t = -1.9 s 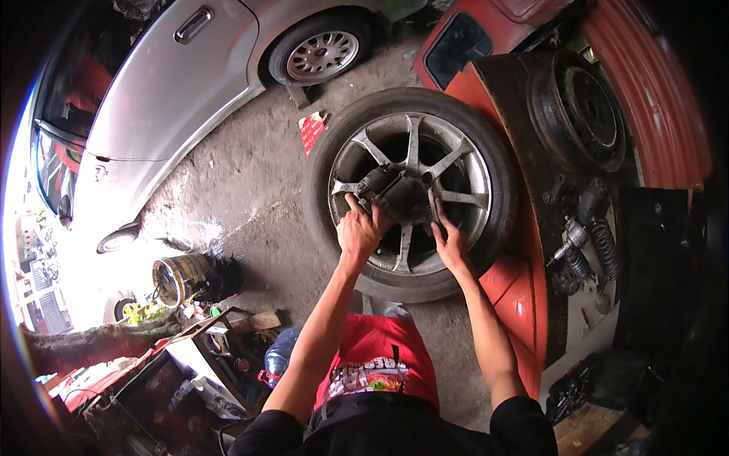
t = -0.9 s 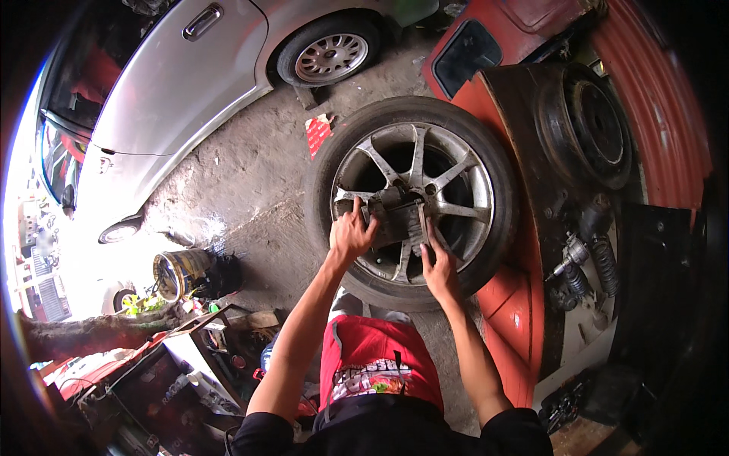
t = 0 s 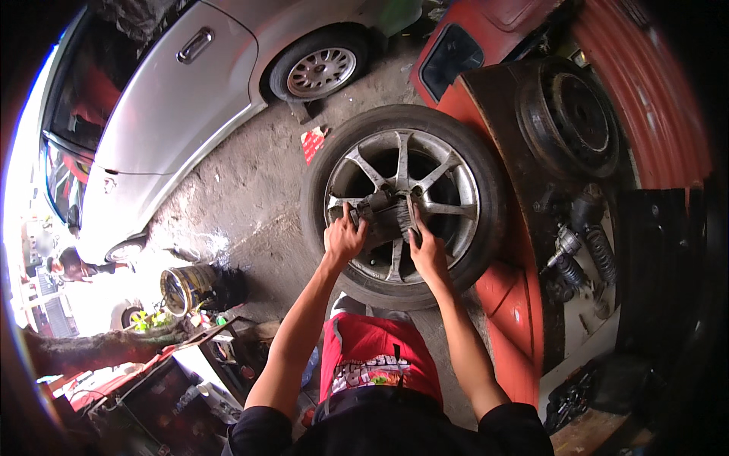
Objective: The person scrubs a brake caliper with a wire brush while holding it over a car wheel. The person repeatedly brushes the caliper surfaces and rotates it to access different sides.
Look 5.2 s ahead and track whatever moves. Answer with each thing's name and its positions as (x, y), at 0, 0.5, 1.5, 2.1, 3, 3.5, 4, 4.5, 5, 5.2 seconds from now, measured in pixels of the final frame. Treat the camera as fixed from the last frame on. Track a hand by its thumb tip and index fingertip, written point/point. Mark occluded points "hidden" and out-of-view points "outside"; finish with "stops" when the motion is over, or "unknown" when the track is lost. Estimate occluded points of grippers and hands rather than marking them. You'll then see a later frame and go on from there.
grimy metal car part (starter motor / caliper): (382, 219) (382, 214) (420, 188) (450, 210) (410, 127) (393, 122) (368, 97) (365, 103) (362, 109) (361, 111)
wooden-handled wire brush: (408, 218) (411, 210) (500, 245) (509, 270) (478, 223) (480, 245) (456, 145) (442, 103) (390, 152) (397, 106)
left hand: (365, 223)/(344, 205) (360, 219)/(359, 209) (374, 164)/(366, 143) (401, 172)/(420, 134) (395, 79)/(388, 34) (393, 100)/(370, 30) (382, 89)/(350, 8) (384, 89)/(346, 9) (380, 84)/(347, 14) (379, 92)/(356, 21)
right hand: (410, 233)/(418, 204) (406, 225)/(417, 206) (474, 252)/(470, 239) (506, 287)/(486, 252) (377, 177)/(479, 204) (432, 246)/(457, 240) (422, 172)/(485, 164) (415, 142)/(484, 107) (370, 190)/(424, 146) (379, 167)/(414, 111)

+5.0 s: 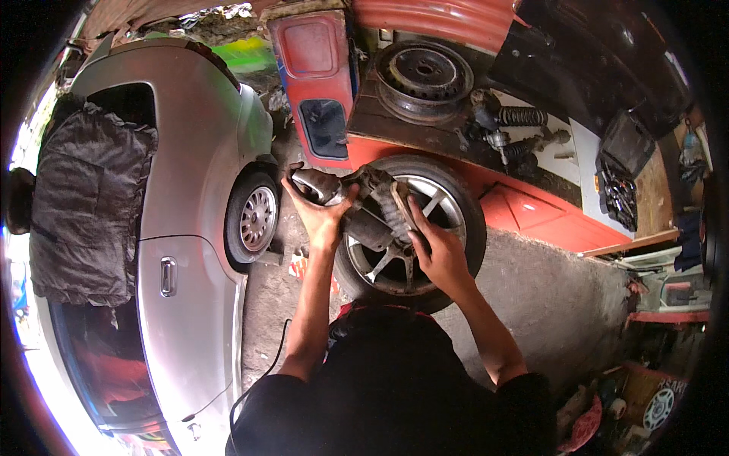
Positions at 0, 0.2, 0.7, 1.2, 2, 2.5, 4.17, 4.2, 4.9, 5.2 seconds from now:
wooden-handled wire brush: (400, 210) (379, 190) (412, 207) (422, 191) (417, 214) (434, 178) (421, 209) stops
left hand: (352, 188)/(293, 168) (362, 192)/(298, 167) (350, 192)/(295, 159) (342, 192)/(271, 165) (346, 192)/(283, 170) (350, 195)/(299, 176) (342, 192)/(302, 181) (342, 192)/(302, 180) (343, 190)/(313, 175) (349, 192)/(313, 178)
right hand: (407, 233)/(411, 194) (398, 222)/(390, 185) (422, 235)/(419, 203) (427, 220)/(433, 186) (422, 234)/(431, 209) (433, 199)/(444, 173) (427, 216)/(442, 194) (420, 217)/(436, 194) stops

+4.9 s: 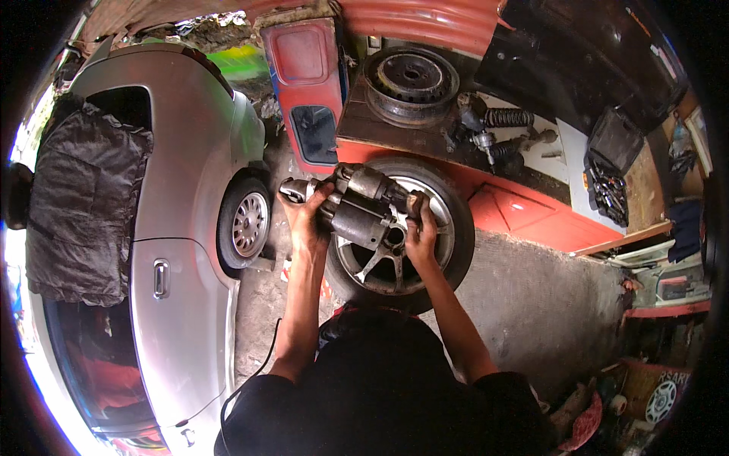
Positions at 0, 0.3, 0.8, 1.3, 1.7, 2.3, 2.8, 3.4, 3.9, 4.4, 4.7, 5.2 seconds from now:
grimy metal car part (starter motor / caliper): (350, 205) (352, 207) (341, 208) (338, 208) (343, 211) (347, 209) (343, 210) (356, 215) (356, 220) stops
wooden-handled wire brush: (411, 205) (407, 205) (414, 211) (402, 184) (386, 179) (400, 177) (402, 192) (411, 192) (411, 185) (400, 203) (403, 202) (419, 190)
left hand: (328, 187)/(299, 175) (333, 191)/(300, 179) (345, 205)/(288, 185) (356, 213)/(292, 177) (364, 228)/(317, 178) (364, 232)/(324, 175) (358, 228)/(311, 168) (363, 228)/(330, 160) (353, 223)/(326, 169) (359, 217)/(333, 167) (359, 222)/(334, 166) (361, 223)/(337, 168)
right hand: (407, 219)/(421, 197) (407, 215)/(417, 193) (418, 226)/(426, 201) (409, 207)/(417, 176) (398, 200)/(402, 173) (414, 199)/(416, 168) (413, 211)/(414, 182) (410, 203)/(417, 185) (410, 191)/(412, 173) (398, 215)/(403, 194) (404, 213)/(408, 191) (420, 201)/(416, 181)

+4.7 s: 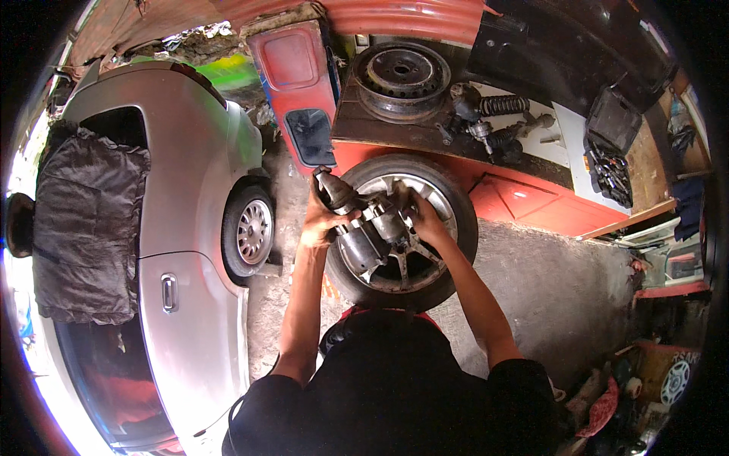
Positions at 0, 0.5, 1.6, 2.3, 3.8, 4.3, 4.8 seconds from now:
grimy metal car part (starter motor / caliper): (360, 223) (357, 222) (357, 218) (362, 218) (371, 232) (365, 208) (357, 201)
wooden-handled wire brush: (402, 198) (417, 185) (415, 176) (399, 194) (417, 214) (429, 198) (436, 196)
left hand: (357, 223)/(328, 169) (360, 224)/(331, 171) (365, 225)/(332, 166) (366, 241)/(350, 167) (381, 238)/(367, 203) (383, 240)/(350, 192) (368, 232)/(332, 187)
right hand: (404, 209)/(407, 187) (419, 197)/(412, 176) (425, 185)/(411, 164) (419, 194)/(389, 181) (393, 235)/(403, 211) (402, 214)/(427, 177) (438, 206)/(447, 175)

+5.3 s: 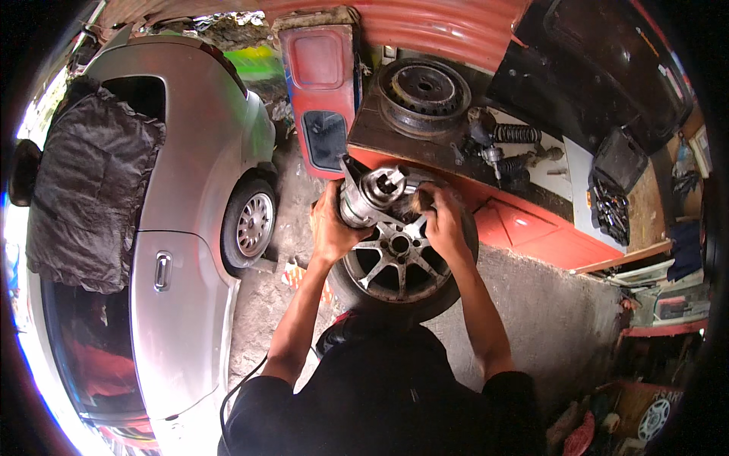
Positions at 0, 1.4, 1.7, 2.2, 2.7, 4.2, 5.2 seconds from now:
grimy metal car part (starter motor / caliper): (372, 197) (342, 212) (321, 216) (296, 218) (295, 220) (312, 220) (313, 223)
wooden-handled wire brush: (421, 202) (362, 172) (341, 181) (319, 193) (307, 210) (348, 186) (336, 169)
left hand: (370, 227)/(347, 188) (342, 234)/(328, 197) (318, 237)/(306, 202) (301, 241)/(279, 208) (305, 240)/(284, 206) (313, 244)/(298, 205) (315, 249)/(298, 205)
right hand: (432, 209)/(423, 185) (362, 187)/(372, 150) (344, 200)/(351, 166) (319, 204)/(328, 180) (322, 238)/(314, 202) (352, 207)/(356, 173) (341, 192)/(346, 156)

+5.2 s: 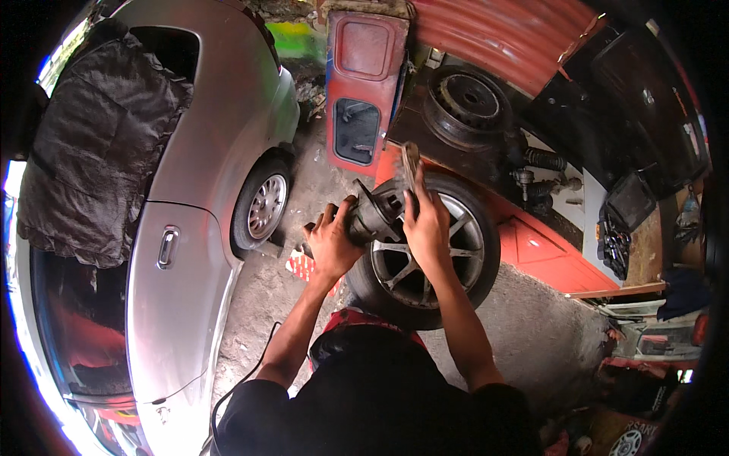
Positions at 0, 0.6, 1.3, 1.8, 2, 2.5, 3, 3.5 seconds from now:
grimy metal car part (starter motor / caliper): (364, 220) (363, 219) (328, 233) (344, 258) (351, 264) (394, 280) (427, 265) (413, 290)
wooden-handled wire brush: (408, 171) (416, 186) (373, 171) (394, 181) (407, 206) (438, 233) (478, 236) (462, 234)
left hand: (361, 247)/(352, 199) (358, 244)/(355, 199) (334, 258)/(316, 218) (348, 283)/(325, 245) (365, 287)/(326, 255) (392, 307)/(378, 274) (414, 256)/(398, 249) (402, 279)/(411, 275)
right hand: (406, 195)/(422, 160) (419, 205)/(430, 174) (381, 197)/(381, 164) (398, 199)/(396, 169) (409, 221)/(403, 208) (432, 263)/(432, 227) (460, 262)/(471, 228) (470, 247)/(460, 236)

